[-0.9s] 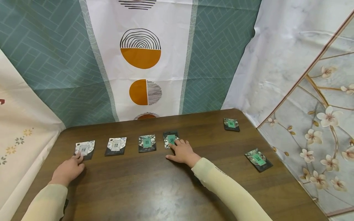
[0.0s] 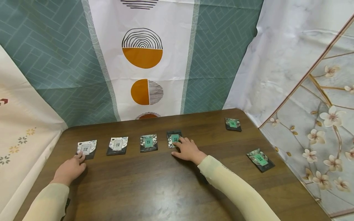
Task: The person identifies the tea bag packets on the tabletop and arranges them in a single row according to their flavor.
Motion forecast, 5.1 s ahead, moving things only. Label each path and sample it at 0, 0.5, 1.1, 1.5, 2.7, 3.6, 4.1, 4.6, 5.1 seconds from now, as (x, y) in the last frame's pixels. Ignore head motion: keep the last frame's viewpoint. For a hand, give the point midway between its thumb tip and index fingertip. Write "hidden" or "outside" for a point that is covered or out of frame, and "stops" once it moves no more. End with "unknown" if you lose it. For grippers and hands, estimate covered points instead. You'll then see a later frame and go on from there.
green and black tea bag packet: (261, 160) (261, 160) (259, 159) (258, 159) (243, 150) (217, 142) (209, 138) (202, 135) (200, 135)
right hand: (171, 148) (183, 142) (235, 150) (253, 163) (241, 165) (214, 155) (204, 151) (197, 147) (194, 145)

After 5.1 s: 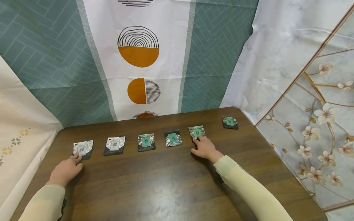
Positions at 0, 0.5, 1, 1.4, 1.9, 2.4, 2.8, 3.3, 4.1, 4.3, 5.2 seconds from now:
green and black tea bag packet: (230, 122) (230, 122) (230, 122) (230, 122) (230, 122) (229, 122) (230, 122) (230, 123) (226, 127) (224, 128) (219, 131)
right hand: (191, 144) (193, 142) (193, 141) (200, 134) (219, 127) (225, 124) (225, 127) (224, 130) (222, 135) (221, 137) (217, 141)

